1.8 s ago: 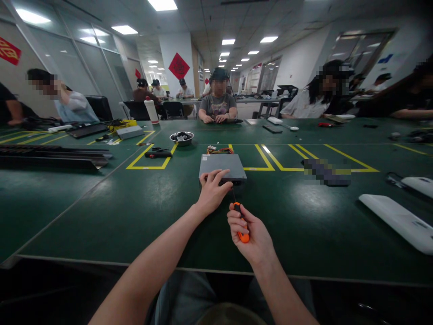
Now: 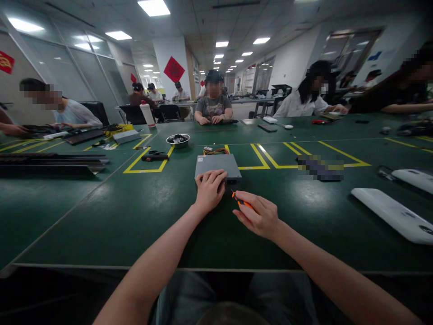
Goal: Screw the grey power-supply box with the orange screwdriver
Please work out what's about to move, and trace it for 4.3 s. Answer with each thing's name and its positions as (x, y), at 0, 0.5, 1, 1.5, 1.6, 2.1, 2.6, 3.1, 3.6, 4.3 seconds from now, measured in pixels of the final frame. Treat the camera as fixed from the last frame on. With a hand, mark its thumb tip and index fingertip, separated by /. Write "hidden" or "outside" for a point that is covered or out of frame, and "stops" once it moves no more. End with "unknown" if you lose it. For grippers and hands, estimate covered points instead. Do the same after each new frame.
orange and black screwdriver: (240, 200) (238, 206) (238, 204) (258, 203) (257, 201) (254, 200) (247, 208) (252, 205) (248, 208) (245, 213)
right hand: (237, 214)/(234, 213) (236, 217)/(229, 216) (238, 214)/(233, 217) (255, 209)/(257, 212) (255, 209)/(257, 212) (253, 207)/(253, 210) (246, 221)/(240, 216) (250, 218)/(252, 223) (248, 228)/(240, 223) (242, 239)/(245, 226)

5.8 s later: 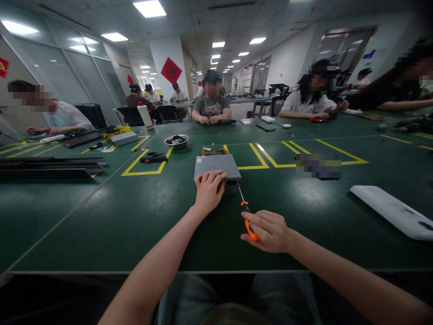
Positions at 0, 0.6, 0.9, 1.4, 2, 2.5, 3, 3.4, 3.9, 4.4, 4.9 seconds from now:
orange and black screwdriver: (246, 214) (249, 211) (249, 210) (253, 206) (253, 205) (254, 207) (257, 206) (253, 211) (247, 208) (239, 209) (239, 211)
left hand: (222, 184)/(227, 176) (223, 183)/(227, 176) (224, 185)/(228, 175) (222, 186)/(228, 175) (224, 187)/(228, 175) (224, 198)/(239, 187) (228, 198)/(240, 185) (227, 200)/(240, 188) (226, 203)/(237, 190) (221, 199)/(228, 196) (219, 188)/(229, 176)
right hand: (244, 237)/(249, 232) (248, 228)/(249, 226) (247, 228)/(247, 227) (250, 218)/(251, 218) (251, 222)/(251, 219) (254, 218)/(255, 217) (255, 215)/(261, 217) (251, 220)/(255, 221) (247, 216)/(249, 215) (241, 226)/(239, 225) (240, 230)/(235, 229)

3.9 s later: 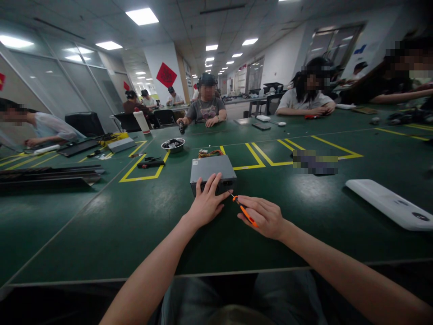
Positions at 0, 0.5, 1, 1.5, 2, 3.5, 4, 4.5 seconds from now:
orange and black screwdriver: (242, 208) (233, 210) stops
left hand: (222, 204)/(232, 191) (217, 200)/(223, 197) (214, 189)/(223, 177) stops
right hand: (242, 216)/(243, 215) (236, 227)/(234, 225) (236, 230)/(230, 229) (237, 226)/(232, 226) (237, 225)/(232, 224) (233, 221)/(228, 214) (237, 219)/(233, 212) (232, 215)/(237, 212)

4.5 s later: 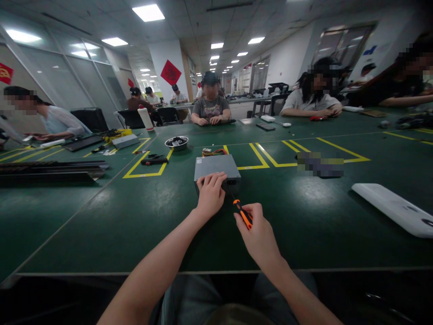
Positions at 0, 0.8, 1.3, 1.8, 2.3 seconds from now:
orange and black screwdriver: (240, 209) (236, 214) stops
right hand: (238, 215)/(242, 211) (237, 209)/(238, 216) (234, 210)/(232, 212) (230, 209)/(226, 208) (234, 208)/(230, 207)

